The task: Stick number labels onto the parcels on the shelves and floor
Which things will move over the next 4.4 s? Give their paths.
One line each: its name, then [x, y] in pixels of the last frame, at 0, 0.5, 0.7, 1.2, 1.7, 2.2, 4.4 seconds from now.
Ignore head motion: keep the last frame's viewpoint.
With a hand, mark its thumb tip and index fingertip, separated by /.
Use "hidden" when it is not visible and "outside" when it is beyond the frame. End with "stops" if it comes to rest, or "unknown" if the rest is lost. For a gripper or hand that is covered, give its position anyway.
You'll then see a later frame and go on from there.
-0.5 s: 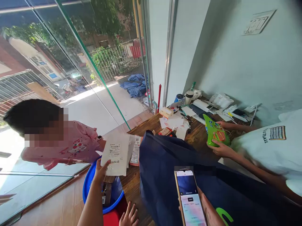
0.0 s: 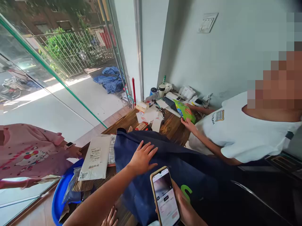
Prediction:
smartphone in tan case: [165, 198] [186, 203] [192, 204] [192, 197] [171, 188] [153, 171] [195, 194]
white mailer labelled 3019: hidden [166, 166] [163, 163] [152, 144] [148, 161] [147, 157] [101, 154]
large navy fabric bag: [163, 173] [160, 175] [162, 177] [181, 197] [181, 197] [181, 197] hidden
left hand: [153, 163]/[154, 157] [164, 170]/[161, 166] [167, 170]/[162, 166] [135, 133]/[133, 134] [154, 177]/[152, 172] [139, 177]/[136, 175] unknown
right hand: [179, 193]/[160, 175] [207, 204]/[177, 178] [213, 202]/[183, 175] [213, 196]/[183, 176] [176, 174]/[162, 174] [158, 157]/[149, 159] [212, 185]/[187, 168]

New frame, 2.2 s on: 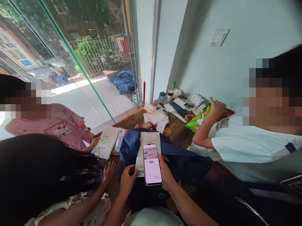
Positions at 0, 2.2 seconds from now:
smartphone in tan case: [152, 164] [188, 190]
white mailer labelled 3019: [148, 151] [111, 141]
right hand: [158, 152]/[150, 154] [205, 182]/[185, 168]

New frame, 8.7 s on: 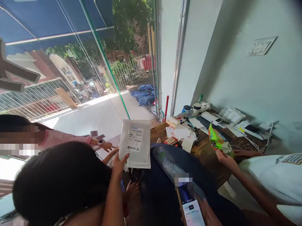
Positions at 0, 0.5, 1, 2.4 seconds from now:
smartphone in tan case: hidden [204, 217] [216, 207] [175, 217]
white mailer labelled 3016: [135, 144] [131, 149] stops
grey bubble mailer: [169, 164] [169, 164] [192, 183] [172, 193]
left hand: [127, 155]/[125, 152] [157, 159]/[156, 160] [173, 186]/[173, 182] [157, 181]/[153, 173]

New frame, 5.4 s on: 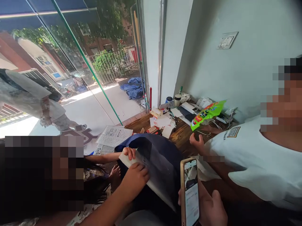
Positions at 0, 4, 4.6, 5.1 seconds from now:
smartphone in tan case: [191, 193] [193, 156] [201, 165] [158, 180]
white mailer labelled 3013: [149, 176] [108, 139] stops
white mailer labelled 3012: hidden [165, 170] [146, 159] [148, 163]
left hand: [147, 175]/[150, 176] [166, 166]/[165, 161] [142, 163]/[143, 164] [144, 172]/[143, 169]
right hand: [214, 184]/[183, 170] [208, 156]/[198, 147] [214, 160]/[198, 155] [163, 167]/[152, 173]

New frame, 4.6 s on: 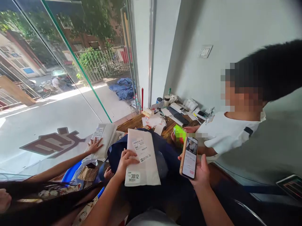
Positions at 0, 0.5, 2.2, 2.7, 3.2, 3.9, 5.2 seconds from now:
smartphone in tan case: [190, 157] [154, 176] [161, 166] [168, 165] [184, 152] [190, 152] [138, 173]
white mailer labelled 3012: [141, 158] [142, 162] [102, 139] [101, 142] stops
white mailer labelled 3011: hidden hidden hidden hidden [157, 162] [134, 152] [128, 157]
large navy fabric bag: [158, 169] [158, 169] [158, 169] [148, 172] [159, 169] stops
left hand: [137, 162]/[138, 163] [138, 171]/[137, 169] [97, 144]/[96, 145] [143, 154]/[141, 157] [150, 177]/[153, 169] [129, 156]/[127, 161] [130, 170]/[129, 168]
right hand: [200, 151]/[187, 148] [158, 163]/[147, 170] [169, 156]/[158, 159] [177, 156]/[166, 156] [196, 147]/[186, 142] [204, 146]/[189, 140] [142, 161]/[133, 166]

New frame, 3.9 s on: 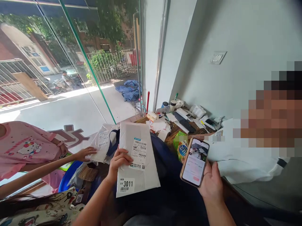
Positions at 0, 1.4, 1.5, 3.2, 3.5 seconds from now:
smartphone in tan case: [195, 162] [138, 178] [138, 179] [180, 160] [187, 188]
white mailer labelled 3011: [137, 158] [129, 161] [129, 160] [99, 135] [99, 135]
left hand: [130, 159]/[128, 164] [130, 174]/[129, 171] [129, 173]/[130, 170] unknown
right hand: [212, 158]/[195, 149] [143, 166]/[134, 170] [142, 165]/[134, 170] [191, 155]/[181, 151] [199, 173]/[183, 171]

